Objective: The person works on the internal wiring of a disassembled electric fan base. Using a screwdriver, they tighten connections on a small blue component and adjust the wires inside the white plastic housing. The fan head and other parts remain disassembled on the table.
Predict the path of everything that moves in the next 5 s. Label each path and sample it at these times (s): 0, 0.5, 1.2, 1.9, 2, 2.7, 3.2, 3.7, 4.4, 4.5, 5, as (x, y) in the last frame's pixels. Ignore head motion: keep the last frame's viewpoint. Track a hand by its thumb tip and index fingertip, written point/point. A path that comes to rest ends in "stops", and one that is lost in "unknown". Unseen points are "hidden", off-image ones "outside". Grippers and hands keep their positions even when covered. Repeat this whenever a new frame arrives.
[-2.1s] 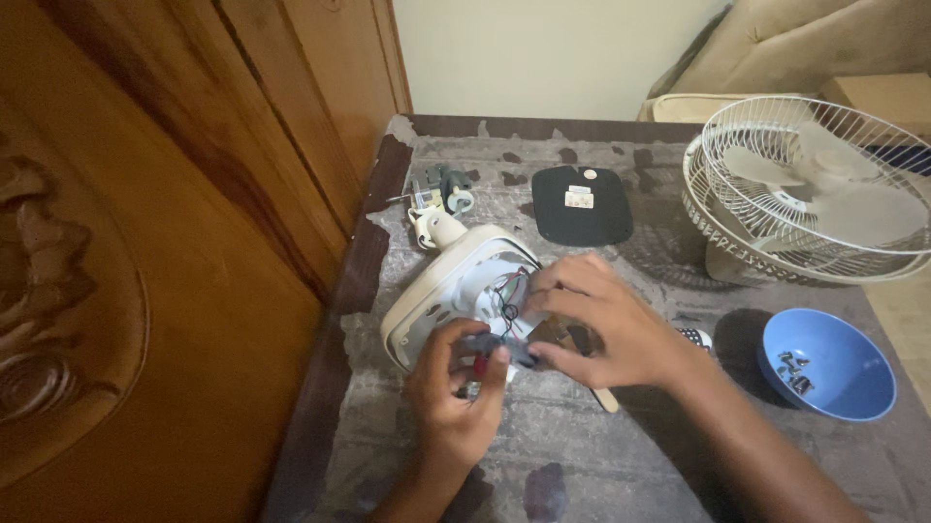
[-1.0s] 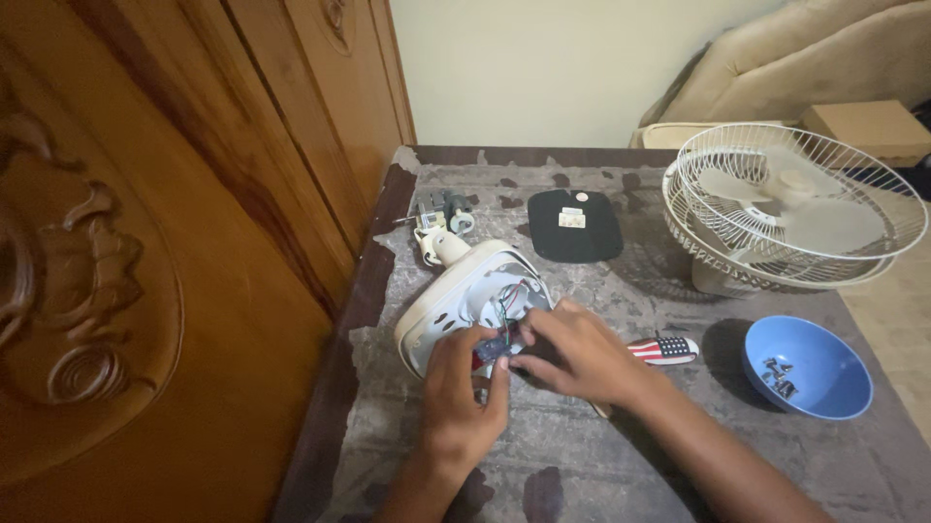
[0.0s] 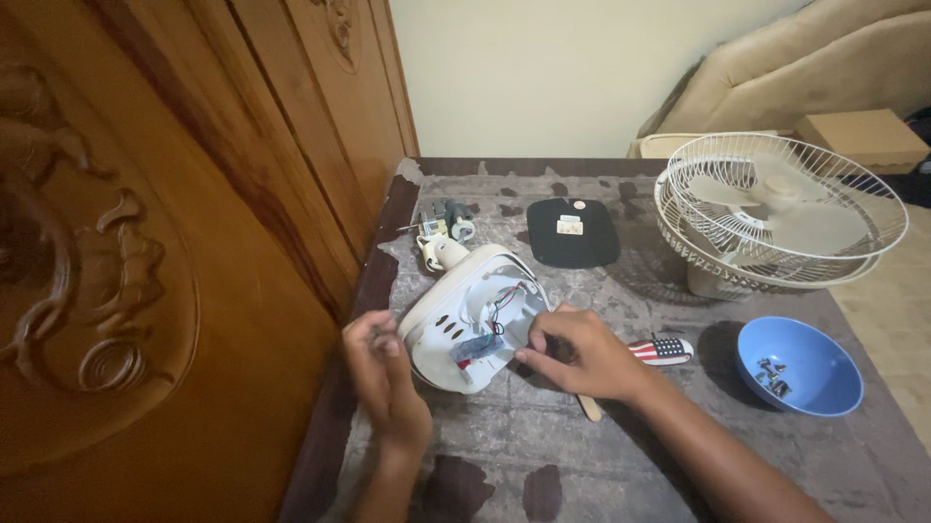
white plastic fan base housing: (474, 317) (474, 316) (470, 287) (493, 259) (499, 252) (493, 263) stops
blue switch block with wires: (479, 347) (480, 348) (491, 315) (529, 275) (529, 275) (529, 275) (519, 291) (517, 289) (512, 288) (510, 288) (496, 293)
left hand: (389, 341)/(388, 317) (427, 328)/(420, 301) (404, 330)/(439, 295) (445, 308)/(442, 262) (453, 305)/(450, 257) (463, 317)/(417, 258) (451, 307)/(430, 266) (457, 307)/(446, 264) (458, 303)/(437, 259) (460, 303)/(437, 259) (473, 309)/(444, 260)
right hand: (521, 358)/(544, 352) (517, 362)/(517, 343) (507, 342)/(509, 289) (551, 289)/(568, 220) (558, 281)/(572, 212) (554, 291)/(552, 239) (537, 308)/(529, 259) (534, 309)/(535, 272) (535, 303)/(534, 271) (535, 303)/(534, 270) (525, 308)/(525, 275)

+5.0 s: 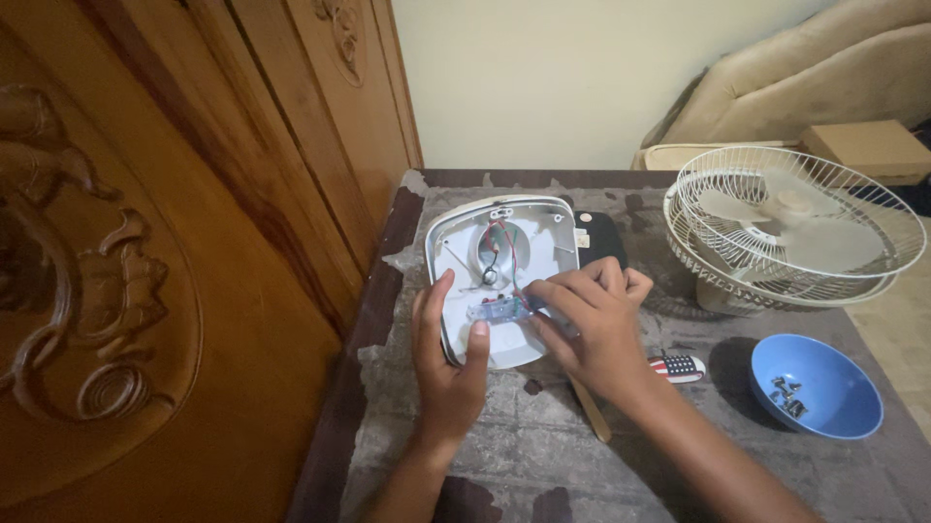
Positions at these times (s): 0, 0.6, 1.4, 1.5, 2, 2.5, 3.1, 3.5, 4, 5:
left hand: (479, 325)/(450, 275) (484, 319)/(449, 280) (488, 323)/(459, 285) (488, 323)/(459, 285) (485, 320)/(456, 278) (487, 319)/(459, 279) (489, 320)/(454, 276) (488, 316)/(413, 269) (479, 317)/(432, 272) (491, 324)/(444, 283)
right hand: (532, 323)/(532, 290) (525, 332)/(526, 293) (524, 334)/(513, 311) (521, 340)/(513, 315) (522, 330)/(515, 308) (511, 355)/(520, 332) (520, 339)/(505, 311) (525, 333)/(503, 289) (524, 315)/(575, 221) (532, 316)/(568, 218)

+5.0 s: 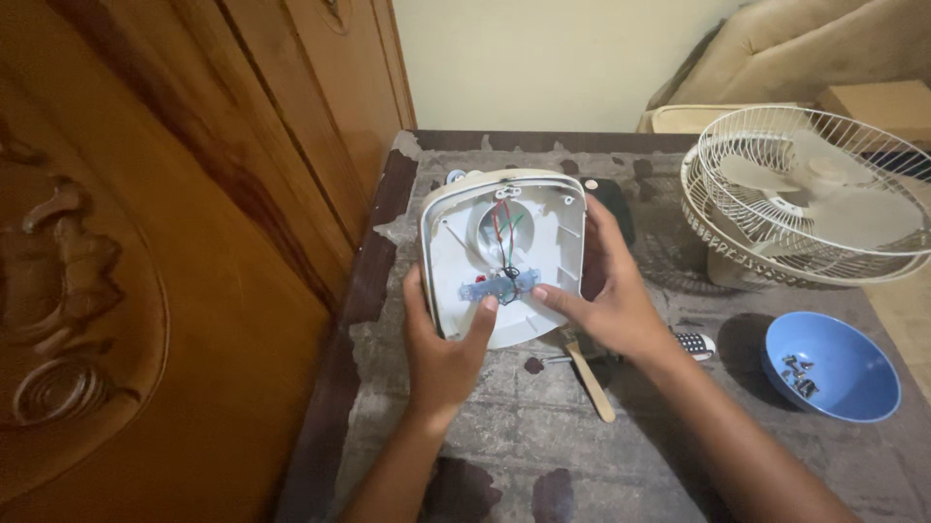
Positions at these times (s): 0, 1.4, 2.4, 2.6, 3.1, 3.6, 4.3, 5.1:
white plastic fan base housing: (502, 257) (506, 266) (518, 270) (517, 269) (527, 274) (524, 274) (509, 276) (535, 279)
blue switch block with wires: (499, 286) (498, 295) (511, 294) (510, 290) (515, 294) (512, 295) (503, 295) (519, 300)
left hand: (490, 300)/(441, 257) (491, 306)/(463, 278) (501, 310)/(472, 272) (499, 303)/(470, 270) (505, 307)/(486, 273) (503, 306)/(479, 280) (482, 309)/(424, 254) (685, 413)/(710, 389)
right hand: (534, 291)/(575, 187) (535, 293)/(561, 216) (547, 292)/(576, 217) (547, 288)/(576, 220) (553, 288)/(587, 225) (583, 310)/(615, 228) (697, 354)/(696, 339) (784, 374)/(780, 362)

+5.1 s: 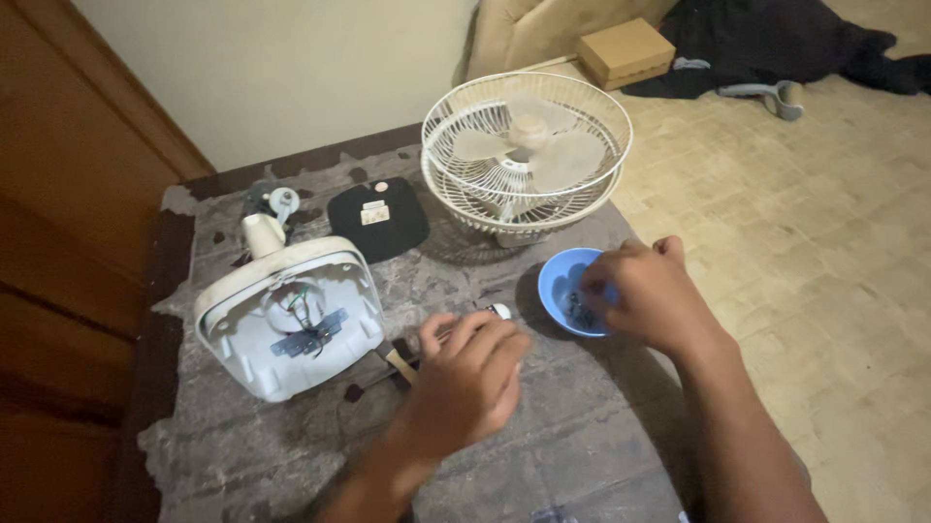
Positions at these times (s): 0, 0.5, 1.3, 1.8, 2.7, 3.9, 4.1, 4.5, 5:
white plastic fan base housing: (291, 317) (291, 317) (291, 317) (291, 317) (291, 317) (330, 302) stops
blue switch block with wires: (310, 334) (310, 334) (310, 334) (310, 334) (310, 334) (341, 323) stops
small metal screw: hidden hidden (503, 319) (468, 343) (350, 346) (339, 334) stops
left hand: (515, 374)/(523, 345) (510, 371)/(515, 353) (503, 338)/(498, 313) (462, 356)/(459, 339) (339, 369)/(333, 358) (332, 343)/(330, 331) (338, 342)/(337, 333) stops
right hand: (592, 302)/(586, 292) (594, 311)/(588, 305) (513, 324)/(505, 303) (477, 346)/(471, 291) (365, 355)/(354, 337) (355, 340)/(341, 326) stops

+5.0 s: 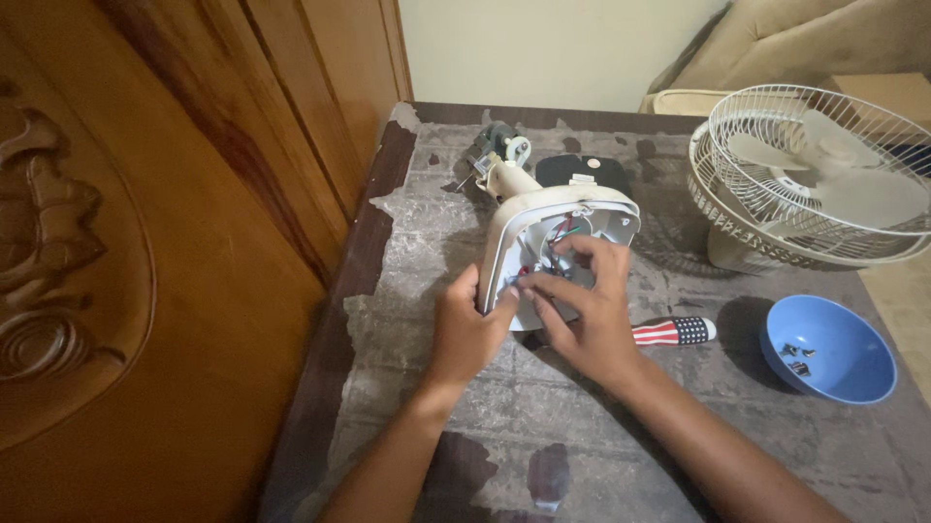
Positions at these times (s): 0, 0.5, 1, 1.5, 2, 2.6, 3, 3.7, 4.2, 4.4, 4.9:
screwdriver with American flag handle: (649, 334) (649, 334) (649, 334) (649, 334) (649, 334) (649, 334) (647, 340) (643, 352) (737, 346) (631, 346) (603, 348)
right hand: (534, 299)/(525, 279) (528, 304)/(520, 280) (526, 295)/(531, 278) (526, 292)/(529, 280) (526, 294)/(529, 280) (544, 305)/(533, 284) (599, 329)/(598, 281) (660, 373)/(630, 332) (762, 373)/(738, 328) (663, 382)/(638, 338) (627, 389)/(606, 341)

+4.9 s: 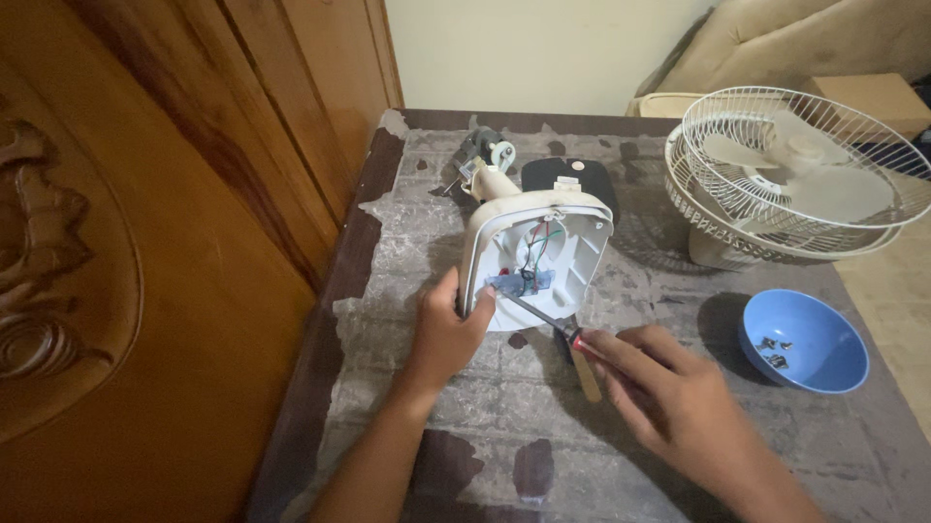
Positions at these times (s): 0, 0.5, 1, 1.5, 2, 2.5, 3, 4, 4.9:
screwdriver with American flag handle: (585, 344) (577, 344) (578, 343) (578, 343) (571, 341) (565, 337) (551, 342) (558, 346) (556, 349)
right hand: (611, 385)/(589, 337) (599, 383)/(580, 337) (601, 386)/(580, 335) (599, 388)/(579, 335) (589, 393)/(566, 330) (588, 390)/(559, 325) (571, 391)/(548, 329) (569, 395)/(558, 343) (571, 396)/(556, 346)

